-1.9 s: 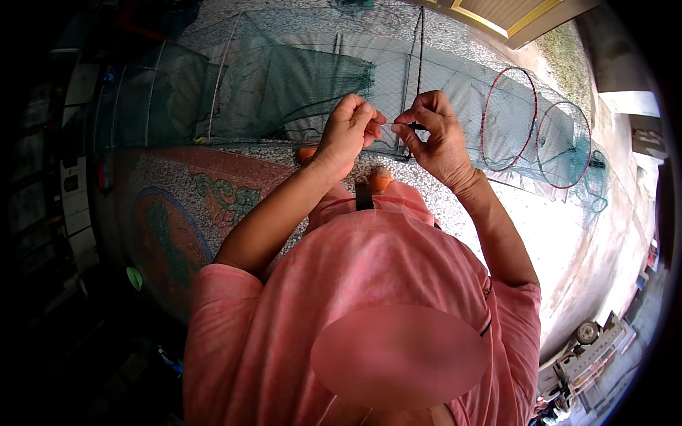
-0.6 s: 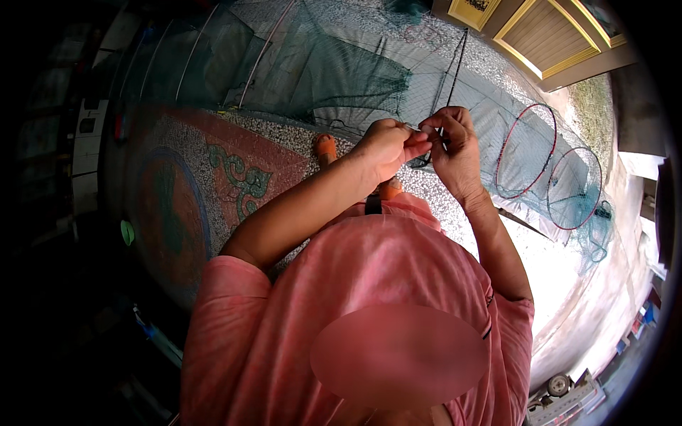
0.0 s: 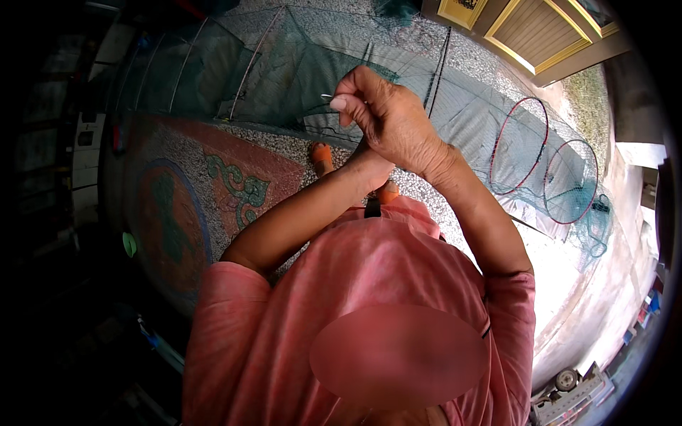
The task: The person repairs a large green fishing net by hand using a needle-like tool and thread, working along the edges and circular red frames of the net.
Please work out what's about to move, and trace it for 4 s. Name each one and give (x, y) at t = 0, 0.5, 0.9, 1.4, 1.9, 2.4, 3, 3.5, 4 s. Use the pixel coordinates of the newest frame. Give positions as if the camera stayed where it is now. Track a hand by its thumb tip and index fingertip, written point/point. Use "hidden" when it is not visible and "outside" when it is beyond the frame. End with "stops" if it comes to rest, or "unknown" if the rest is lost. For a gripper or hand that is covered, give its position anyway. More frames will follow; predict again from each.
metal needle with thread: (329, 97) (550, 52) (557, 82) (437, 104) (408, 98) (410, 96) hidden hidden (444, 87)
black thread snips: hidden hidden hidden (471, 117) (439, 106) (435, 101) (490, 19) hidden hidden
left hand: (409, 116)/(420, 113) (410, 121)/(412, 124) (408, 100)/(412, 108) (413, 82)/(412, 90) (395, 65)/(397, 69) (405, 99)/(408, 100) (428, 102)/(424, 92) (419, 70)/(423, 80) (418, 64)/(421, 75)
right hand: (338, 103)/(348, 100) (561, 68)/(552, 46) (558, 109)/(556, 94) (458, 115)/(453, 109) (418, 105)/(421, 99) (418, 97)/(417, 96) outside unknown

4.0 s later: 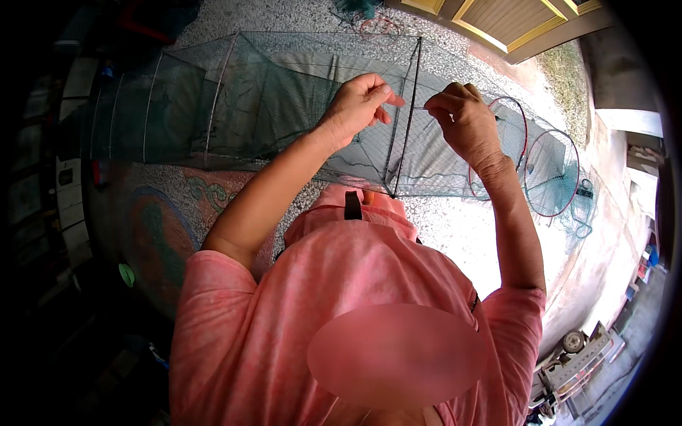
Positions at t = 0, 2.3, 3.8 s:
long green fishing net trap: (325, 112) (336, 108) (279, 105)
metal needle with thread: (418, 108) hidden (399, 78)
left hand: (389, 87)/(393, 97) (419, 116)/(420, 108) (382, 58)/(382, 63)

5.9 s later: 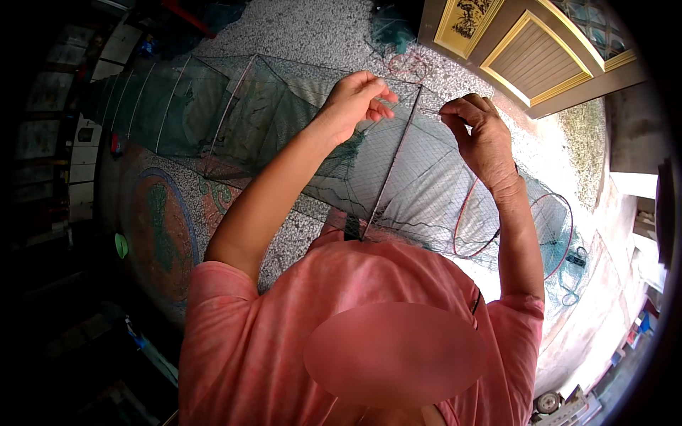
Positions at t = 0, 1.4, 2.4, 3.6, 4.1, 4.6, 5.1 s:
metal needle with thread: (430, 111) (390, 111) hidden (420, 87) (370, 71) (407, 86) (437, 100)
left hand: (382, 82)/(388, 91) (390, 113)/(396, 114) (405, 90)/(407, 97) (396, 74)/(399, 81) (399, 75)/(403, 78) (428, 83)/(432, 87) (415, 50)/(415, 61)
right hand: (451, 119)/(448, 114) (397, 112)/(401, 109) unknown

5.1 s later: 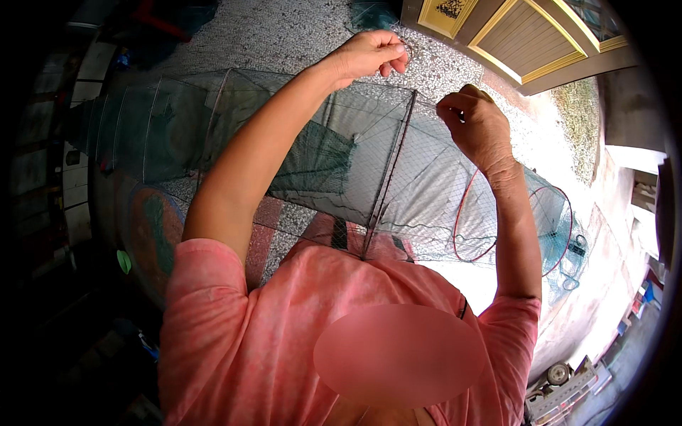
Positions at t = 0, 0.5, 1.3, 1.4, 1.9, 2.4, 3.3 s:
long green fishing net trap: (320, 154) (316, 150) (307, 151) (312, 150) (321, 176) (296, 198) (379, 194)
metal needle with thread: (430, 104) (416, 94) outside outside (476, 63) (497, 101) outside
black thread snips: hidden hidden (455, 15) (564, 28) (509, 97) hidden hidden
left hand: (404, 50)/(404, 61) (406, 82)/(406, 89) (404, 80)/(411, 85) (410, 81)/(420, 79) (440, 89)/(434, 111) (405, 284)/(395, 281) (360, 275)/(358, 271)
right hand: (447, 111)/(445, 112) (427, 97)/(426, 91) outside unknown

